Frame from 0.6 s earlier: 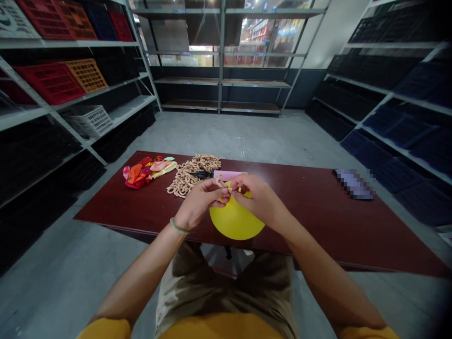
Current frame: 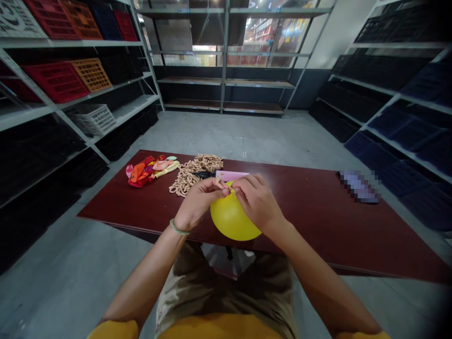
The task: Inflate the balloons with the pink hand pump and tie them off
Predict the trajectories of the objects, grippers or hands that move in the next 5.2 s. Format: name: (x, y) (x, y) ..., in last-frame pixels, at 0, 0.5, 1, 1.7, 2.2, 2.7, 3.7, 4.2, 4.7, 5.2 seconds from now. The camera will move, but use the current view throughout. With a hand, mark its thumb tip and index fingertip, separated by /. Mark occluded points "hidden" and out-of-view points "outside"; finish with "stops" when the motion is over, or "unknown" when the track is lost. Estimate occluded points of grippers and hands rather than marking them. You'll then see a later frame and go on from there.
yellow balloon: (234, 215) (227, 188) (232, 184) (235, 184) (235, 184) (233, 187) (231, 190) (230, 197) (218, 192) (182, 183)
pink hand pump: (228, 176) (228, 176) (228, 176) (228, 176) (228, 176) (228, 176) (228, 176) (228, 176) (228, 176) (214, 173)
beige curly tie: (225, 185) (216, 179) (222, 179) (215, 185) (214, 186) (216, 188) (219, 187) (205, 193) (198, 196) (198, 196)
left hand: (231, 191)/(227, 191) (226, 185)/(222, 185) (224, 180)/(221, 180) (222, 188)/(217, 185) (221, 188)/(217, 187) (222, 190)/(218, 190) (219, 188)/(218, 189) (205, 189)/(203, 187) (209, 190)/(220, 205) (192, 184)/(196, 183)
right hand: (239, 189)/(232, 191) (235, 187)/(228, 187) (232, 183)/(227, 185) (225, 191)/(226, 194) (233, 183)/(231, 174) (232, 189)/(228, 183) (232, 192)/(230, 192) (233, 180)/(233, 181) (219, 183)/(217, 183) (226, 181)/(220, 171)

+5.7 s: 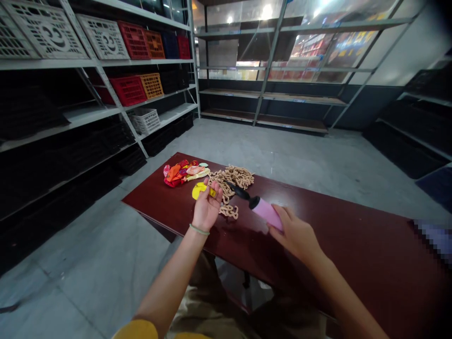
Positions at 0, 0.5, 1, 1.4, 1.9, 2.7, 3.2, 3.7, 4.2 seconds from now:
yellow balloon: (200, 191) (212, 191) (220, 195) (204, 169) (217, 184) (211, 181) (213, 172) (208, 164) (229, 177)
pink hand pump: (266, 212) (269, 234) (254, 230) (274, 256) (259, 239) (256, 239) (265, 251) (273, 261) (257, 239)
left hand: (211, 186)/(210, 179) (225, 183)/(223, 178) (227, 188)/(233, 194) (215, 174)/(218, 180) (237, 188)/(239, 197) (232, 186)/(233, 193) (231, 183)/(231, 190) (221, 176)/(221, 181) (236, 189)/(237, 197)
right hand: (272, 222)/(272, 204) (278, 247)/(274, 223) (258, 243)/(259, 218) (275, 269)/(277, 240) (263, 252)/(266, 225) (261, 254)/(263, 226) (268, 262)/(269, 233) (275, 274)/(275, 242) (259, 254)/(263, 227)

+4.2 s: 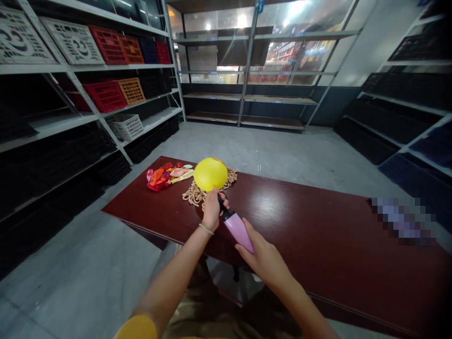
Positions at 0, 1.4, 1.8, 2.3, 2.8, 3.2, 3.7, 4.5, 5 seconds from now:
yellow balloon: (210, 175) (212, 170) (175, 166) (201, 164) (203, 169) (179, 161) (211, 166) (213, 170) (201, 158)
pink hand pump: (238, 231) (239, 226) (247, 243) (237, 230) (239, 226) (252, 248) (237, 233) (235, 229) (246, 237)
left hand: (217, 186)/(219, 193) (219, 183)/(221, 190) (195, 168)/(199, 176) (202, 175)/(206, 181) (215, 182)/(219, 189) (199, 173)/(203, 179) (209, 183)/(213, 190) (212, 187)/(217, 194) (202, 180)/(207, 185)
right hand: (242, 245)/(245, 219) (240, 237)/(239, 220) (250, 256)/(249, 233) (241, 244)/(241, 222) (241, 237)/(242, 218) (253, 260)/(252, 234) (241, 245)/(242, 223) (238, 239)/(238, 219) (252, 250)/(251, 227)

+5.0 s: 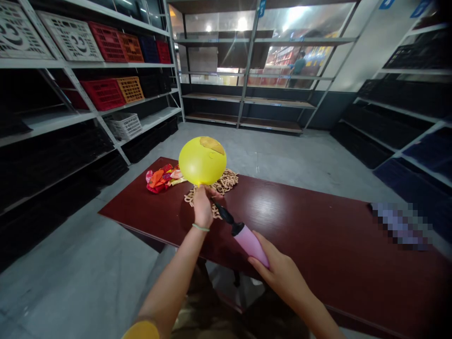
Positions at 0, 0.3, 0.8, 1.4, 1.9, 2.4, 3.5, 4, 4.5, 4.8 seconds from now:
yellow balloon: (203, 161) (178, 167) (192, 169) (224, 175) (287, 228) (287, 287) (252, 304) (217, 295) (214, 282) (246, 260)
pink hand pump: (249, 244) (259, 206) (239, 193) (247, 198) stops
beige curly tie: hidden hidden hidden hidden hidden hidden hidden (220, 202) (222, 195) (246, 200)
left hand: (204, 184)/(209, 189) (188, 181)/(191, 184) (191, 194)/(195, 201) (219, 203)/(219, 212) (247, 223)/(241, 233) (248, 227)/(238, 232) (236, 216)/(237, 219) (199, 226)/(199, 230) (207, 214)/(208, 216) (236, 204)/(235, 208)
right hand: (254, 256)/(253, 232) (265, 219)/(264, 201) (245, 201)/(241, 188) (257, 196)/(261, 173) (255, 227)/(246, 219) (246, 235)/(248, 242) (234, 229)/(228, 237) (223, 203)/(219, 202) (229, 195)/(227, 195) (249, 189)/(246, 191)

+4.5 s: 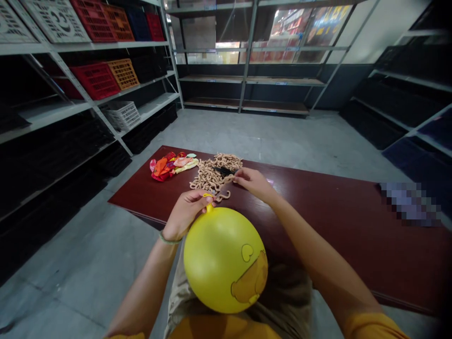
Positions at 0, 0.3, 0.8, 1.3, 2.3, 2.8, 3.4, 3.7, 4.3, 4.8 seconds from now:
yellow balloon: (225, 259) (255, 239) (271, 229) (261, 228) (257, 210) (255, 181) (254, 171) (254, 174) (255, 170) (257, 199)
beige curly tie: (228, 180) (253, 183) (262, 184) (256, 184) hidden hidden (245, 177) (248, 176) (248, 186) (252, 188)
left hand: (215, 198)/(215, 200) (244, 187)/(243, 191) (257, 184)/(258, 185) (255, 179)/(260, 180) (254, 163)/(251, 167) (238, 161)/(239, 160) (237, 165)/(239, 163) (233, 166)/(236, 165) (239, 174)/(240, 175) (257, 193)/(255, 193)
right hand: (235, 179)/(233, 180) (256, 172)/(253, 174) (266, 184)/(263, 188) (266, 185)/(262, 188) (262, 177)/(254, 180) (237, 188)/(252, 181) (244, 185)/(248, 181) (256, 184)/(254, 187) (262, 190)/(260, 193) (262, 191)/(257, 193)

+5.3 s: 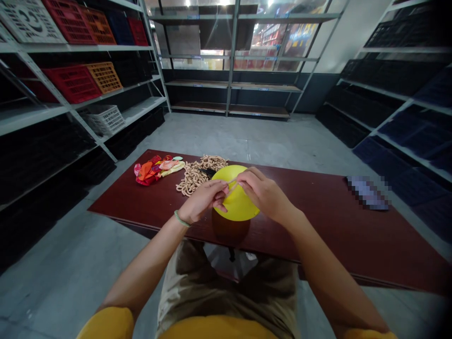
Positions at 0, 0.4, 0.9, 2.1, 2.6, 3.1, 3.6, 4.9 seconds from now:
yellow balloon: (235, 193) (252, 219) (248, 206) (246, 197) (246, 196) (244, 193) (242, 195) (238, 172)
beige curly tie: (232, 186) (228, 190) (227, 187) (227, 196) (225, 188) (216, 182) (222, 187) (201, 177)
left hand: (230, 183)/(228, 193) (233, 195)/(231, 202) (230, 186)/(231, 198) (227, 196)/(225, 199) (235, 194)/(231, 196) (230, 189)/(224, 189) (230, 189)/(227, 190) (199, 172)/(196, 174)
right hand: (243, 182)/(237, 184) (229, 182)/(224, 186) (236, 186)/(231, 189) (240, 202)/(237, 204) (237, 193)/(236, 194) (234, 192)/(234, 195) (233, 189)/(233, 192) (244, 198)/(259, 162)

